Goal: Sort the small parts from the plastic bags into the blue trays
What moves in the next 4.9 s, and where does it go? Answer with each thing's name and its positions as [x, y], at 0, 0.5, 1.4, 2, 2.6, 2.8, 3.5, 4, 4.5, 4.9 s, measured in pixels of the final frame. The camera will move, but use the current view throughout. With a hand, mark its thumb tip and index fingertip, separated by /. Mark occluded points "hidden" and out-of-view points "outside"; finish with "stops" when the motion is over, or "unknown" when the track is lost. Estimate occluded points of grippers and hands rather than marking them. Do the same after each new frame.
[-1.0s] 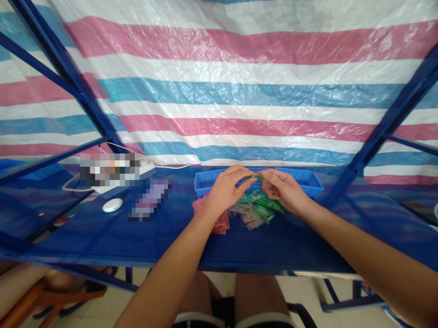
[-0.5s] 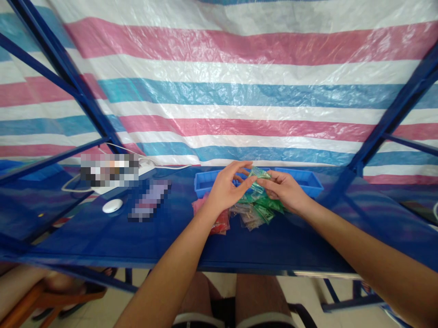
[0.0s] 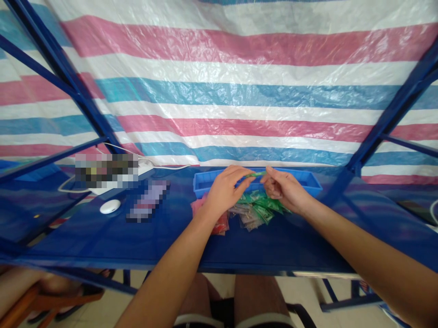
small green plastic bag: [257, 175] [255, 175] [257, 173] [258, 180] [257, 174] [261, 181] [258, 170] [251, 170] [242, 173] [244, 176]
left hand: [252, 181]/[257, 175] [256, 182]/[255, 165] [253, 178]/[253, 175] [253, 184]/[261, 177] [258, 183]/[258, 168] [260, 190]/[262, 176] [258, 185]/[257, 167] [248, 173]/[248, 165] [238, 173]/[240, 167] [251, 184]/[249, 173]
right hand: [268, 168]/[268, 184] [261, 177]/[261, 169] [268, 168]/[263, 175] [262, 176]/[270, 185] [261, 178]/[259, 174] [264, 176]/[263, 163] [264, 173]/[269, 182] [268, 166]/[266, 179] [265, 170]/[262, 179] [264, 172]/[261, 181]

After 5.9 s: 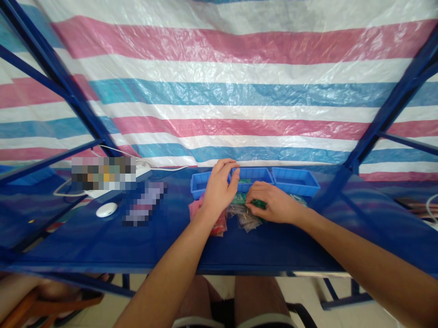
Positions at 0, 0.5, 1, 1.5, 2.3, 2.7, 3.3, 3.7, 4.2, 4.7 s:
small clear plastic bag: hidden [256, 185] [253, 180] [252, 180] [250, 181] [253, 179] [252, 180] [254, 178] [273, 164] hidden
left hand: [239, 171]/[243, 168] [254, 181]/[254, 176] [253, 181]/[251, 172] [252, 183]/[251, 170] [257, 184]/[256, 176] [253, 179]/[253, 177] [258, 185]/[256, 177] [253, 181]/[254, 181] [241, 171]/[241, 168] [242, 173]/[243, 170]
right hand: [250, 206]/[248, 209] [260, 177]/[261, 182] [256, 183]/[258, 177] [256, 182]/[256, 174] [254, 186]/[253, 174] [256, 180]/[255, 172] [255, 186]/[255, 172] [257, 180]/[256, 171] [278, 162]/[273, 155] [280, 165]/[284, 172]

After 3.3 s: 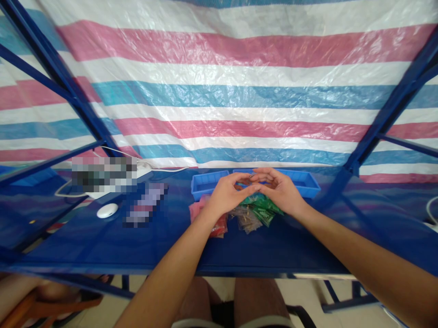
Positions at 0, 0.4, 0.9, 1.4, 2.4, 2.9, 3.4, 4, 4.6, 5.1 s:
small clear plastic bag: [253, 181] [255, 179] [274, 166] hidden hidden hidden hidden hidden hidden hidden
small clear plastic bag: hidden hidden hidden hidden hidden [253, 200] [252, 194] [253, 191] [251, 184] [251, 185]
left hand: [259, 186]/[256, 178] [253, 182]/[255, 182] [242, 172]/[242, 169] [242, 174]/[243, 171] [243, 179]/[247, 178] [245, 179]/[249, 178] [251, 183]/[255, 182] [252, 186]/[254, 177] [250, 190]/[253, 178] [250, 191]/[253, 178]
right hand: [255, 187]/[255, 173] [257, 182]/[257, 172] [278, 164]/[273, 156] [281, 166]/[285, 173] [249, 234]/[244, 229] [253, 193]/[248, 188] [259, 188]/[253, 185] [255, 187]/[256, 178] [254, 191]/[255, 180] [253, 189]/[254, 181]

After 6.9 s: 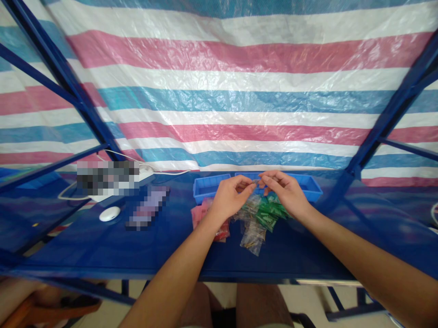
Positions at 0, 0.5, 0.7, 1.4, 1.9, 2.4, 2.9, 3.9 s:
left hand: [256, 185]/[256, 186] [256, 186]/[258, 186] [257, 188]/[258, 186] [263, 193]/[263, 185] [255, 184]/[258, 184] [258, 185]/[257, 180] [254, 182]/[255, 184] [260, 188]/[260, 181]
right hand: [264, 178]/[260, 177] [259, 185]/[261, 186] [259, 186]/[259, 186] [261, 184]/[261, 182] [264, 182]/[259, 186] [262, 182]/[257, 180] [263, 180]/[261, 176] [261, 185]/[262, 173]

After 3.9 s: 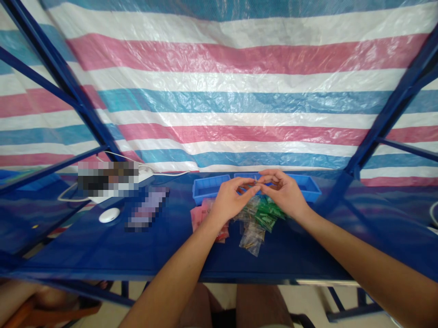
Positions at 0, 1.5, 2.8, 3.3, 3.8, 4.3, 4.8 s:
small clear plastic bag: [252, 239] [252, 239] [253, 226] [254, 198] [254, 195] [254, 188] [253, 188]
left hand: [259, 188]/[259, 182] [252, 185]/[250, 175] [250, 182]/[250, 174] [251, 182]/[253, 179] [253, 187]/[256, 179] [253, 191]/[256, 179] [253, 194]/[256, 181]
right hand: [259, 185]/[260, 174] [282, 175]/[284, 174] [245, 226]/[240, 218] [254, 192]/[257, 190] [257, 188]/[254, 186] [256, 193]/[254, 184] [255, 193]/[254, 184]

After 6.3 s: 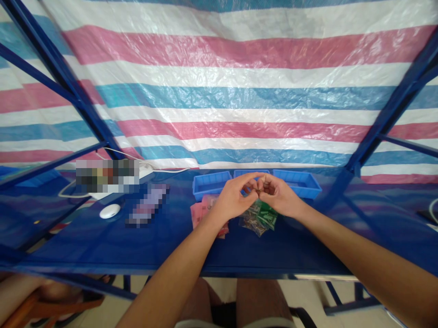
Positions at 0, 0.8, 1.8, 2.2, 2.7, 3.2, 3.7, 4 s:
small clear plastic bag: [257, 187] [258, 181] [255, 180] [257, 178] [282, 176] hidden hidden hidden
left hand: [254, 193]/[267, 177] [261, 190]/[260, 185] [254, 184]/[254, 183] [254, 183]/[253, 173] [251, 180]/[249, 172] [250, 179]/[249, 171] [250, 179]/[249, 172] [254, 182]/[254, 173]
right hand: [256, 194]/[261, 190] [261, 181]/[263, 178] [259, 182]/[261, 171] [262, 179]/[261, 166] [284, 175]/[280, 175] [265, 190]/[267, 189] [274, 204]/[273, 204] [274, 188]/[270, 186]

